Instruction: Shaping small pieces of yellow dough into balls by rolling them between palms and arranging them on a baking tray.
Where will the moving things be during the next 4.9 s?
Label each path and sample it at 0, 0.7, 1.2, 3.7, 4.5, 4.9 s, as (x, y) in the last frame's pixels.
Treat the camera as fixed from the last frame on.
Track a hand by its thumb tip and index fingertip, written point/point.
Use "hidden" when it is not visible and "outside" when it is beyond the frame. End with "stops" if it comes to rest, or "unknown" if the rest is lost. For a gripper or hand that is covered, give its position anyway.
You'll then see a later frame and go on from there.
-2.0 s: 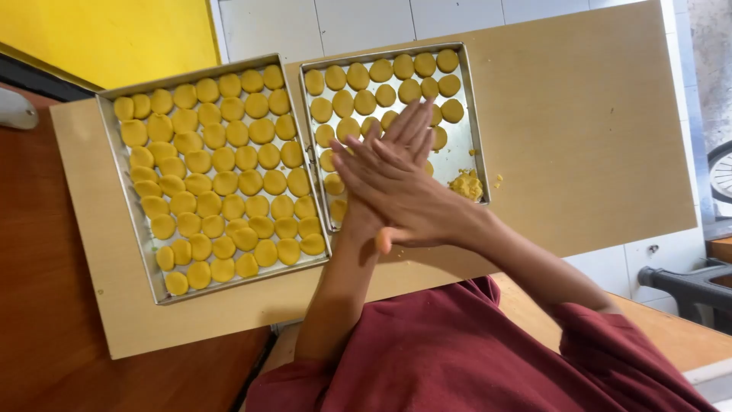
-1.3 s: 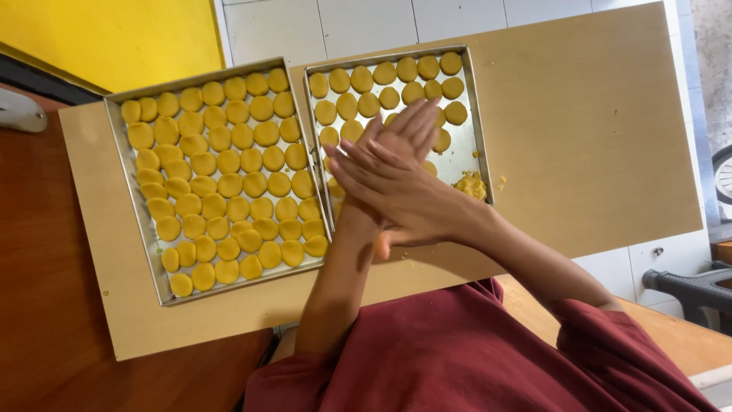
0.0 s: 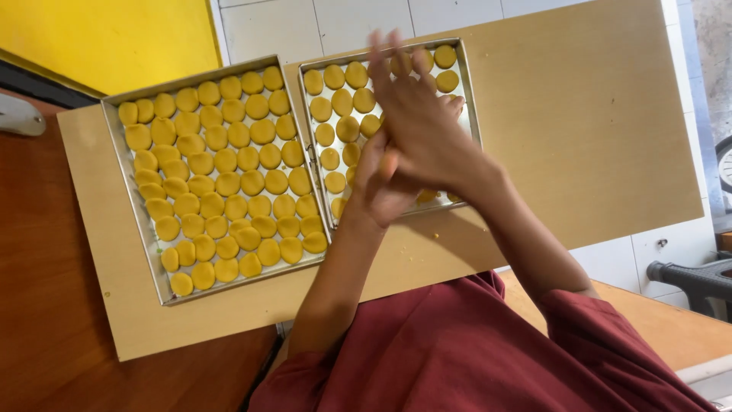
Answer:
flat yellow dough disc: hidden hidden hidden (384, 155) (393, 160) (463, 124)
left hand: (402, 109)/(452, 98) (355, 220)/(346, 91) (369, 120)/(422, 94) (317, 118)/(363, 67) (323, 120)/(370, 77) (315, 123)/(361, 85)
right hand: (383, 175)/(369, 48) (381, 214)/(346, 104) (420, 207)/(350, 105) (426, 121)/(392, 78) (401, 157)/(405, 142) (464, 118)/(465, 107)

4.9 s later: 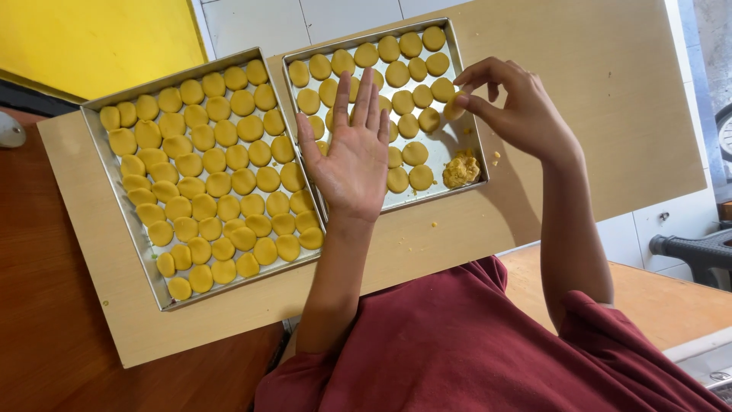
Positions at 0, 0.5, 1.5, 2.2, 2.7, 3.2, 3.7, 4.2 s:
left hand: (300, 115)/(345, 71) (293, 119)/(334, 72) (300, 117)/(345, 76) (305, 119)/(348, 81) (305, 120)/(347, 84) (311, 118)/(349, 87) (316, 117)/(353, 88) (332, 123)/(368, 95)
right hand: (455, 100)/(456, 88) (446, 106)/(451, 108) (470, 177)/(451, 160) (469, 174)/(460, 168) (466, 168)/(451, 167) (471, 158)/(453, 161) (471, 158)/(453, 161) (465, 159)/(457, 152)

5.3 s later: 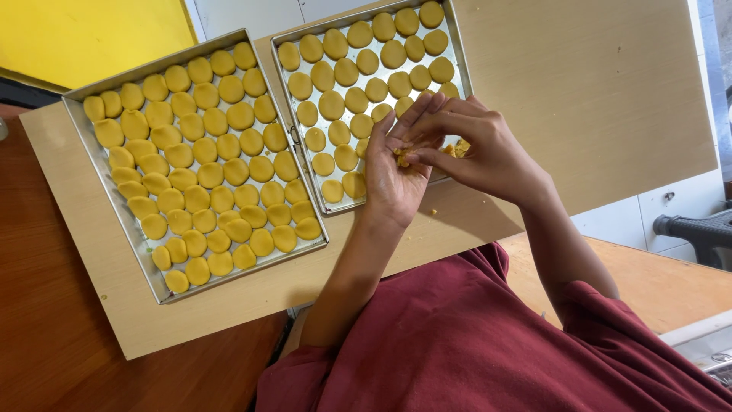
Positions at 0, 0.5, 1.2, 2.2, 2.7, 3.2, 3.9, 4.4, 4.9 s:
small crumbly piece of yellow dough: (404, 157) (403, 159) (404, 159) (400, 160) (400, 161) (398, 162) (392, 161) stops
left hand: (391, 111)/(425, 95) (385, 109)/(417, 101) (382, 116)/(418, 103) (384, 116)/(418, 103) (379, 117)/(415, 104) (379, 122)/(414, 111) (373, 115)/(409, 101) stops
right hand: (405, 156)/(407, 136) (405, 153)/(395, 119) (406, 139)/(398, 95) (415, 149)/(397, 92) (406, 141)/(398, 90) (409, 148)/(395, 96) (392, 156)/(393, 121) (390, 156)/(397, 153) (391, 156)/(398, 151)

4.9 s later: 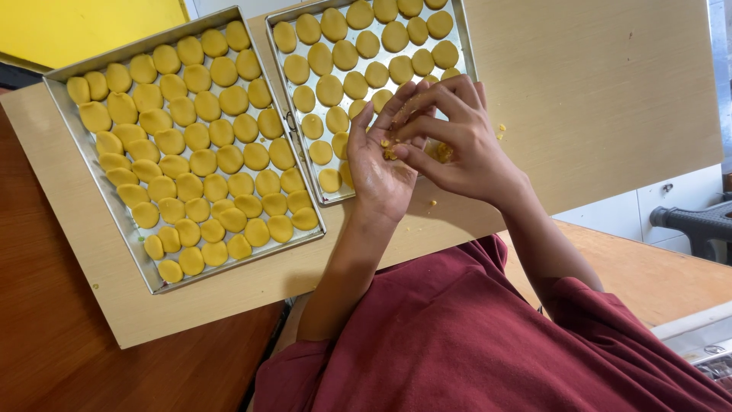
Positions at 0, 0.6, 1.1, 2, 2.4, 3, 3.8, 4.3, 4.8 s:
left hand: (370, 102)/(410, 83) (372, 103)/(410, 84) (372, 103)/(411, 85) (371, 103)/(407, 86) (369, 104)/(408, 86) (370, 104)/(409, 86) (365, 103)/(403, 87) (359, 104)/(392, 87) (360, 104)/(392, 87)
right hand: (392, 146)/(400, 140) (393, 143)/(396, 136) (391, 144)/(400, 136) (410, 138)/(393, 139) (394, 143)/(398, 128) (398, 145)/(398, 133) (458, 105)/(441, 90) (458, 152)/(447, 145) (460, 154)/(461, 147)

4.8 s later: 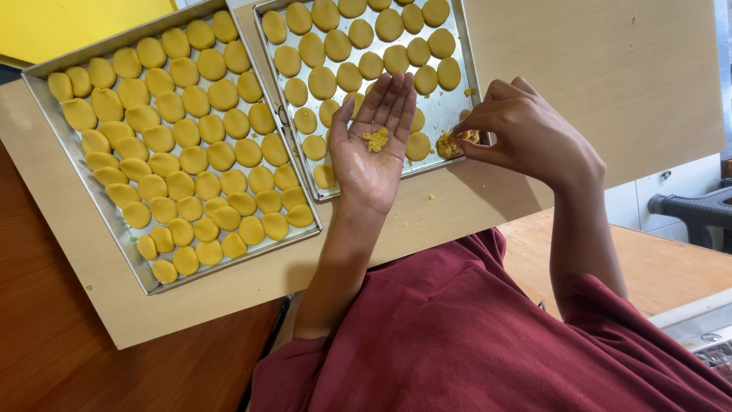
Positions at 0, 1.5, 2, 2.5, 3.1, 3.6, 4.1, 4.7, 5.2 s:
left hand: (352, 97)/(385, 79) (355, 93)/(392, 65) (364, 89)/(408, 63) (361, 87)/(399, 64) (366, 92)/(401, 68) (366, 95)/(402, 71) stops
right hand: (456, 147)/(458, 140) (380, 173)/(373, 152) (391, 159)/(375, 138) (387, 151)/(376, 137) (409, 142)/(396, 150) (386, 147)/(384, 140) (377, 167)/(402, 139) (379, 161)/(393, 135) (386, 146)/(388, 140)

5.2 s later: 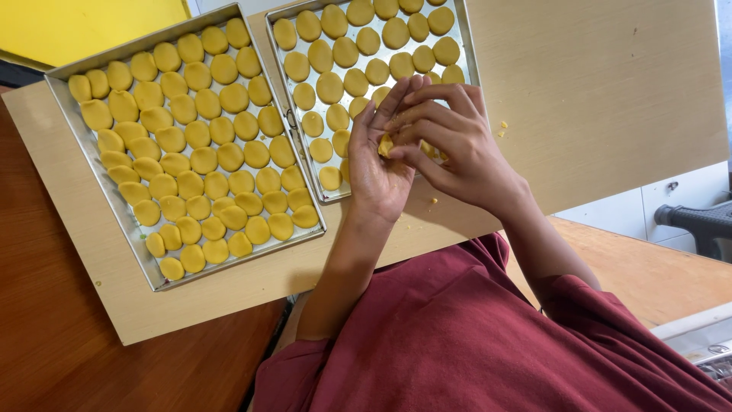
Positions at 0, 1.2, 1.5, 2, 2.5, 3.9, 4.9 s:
left hand: (373, 101)/(407, 80) (368, 104)/(406, 83) (368, 102)/(404, 82) (368, 103)/(396, 94) (366, 99)/(404, 67) (356, 94)/(424, 67) (335, 95)/(351, 47)
right hand: (391, 148)/(393, 142) (394, 147)/(385, 133) (395, 145)/(386, 140) (410, 175)/(387, 79) (374, 195)/(355, 68) (355, 225)/(319, 103) (350, 209)/(326, 79)

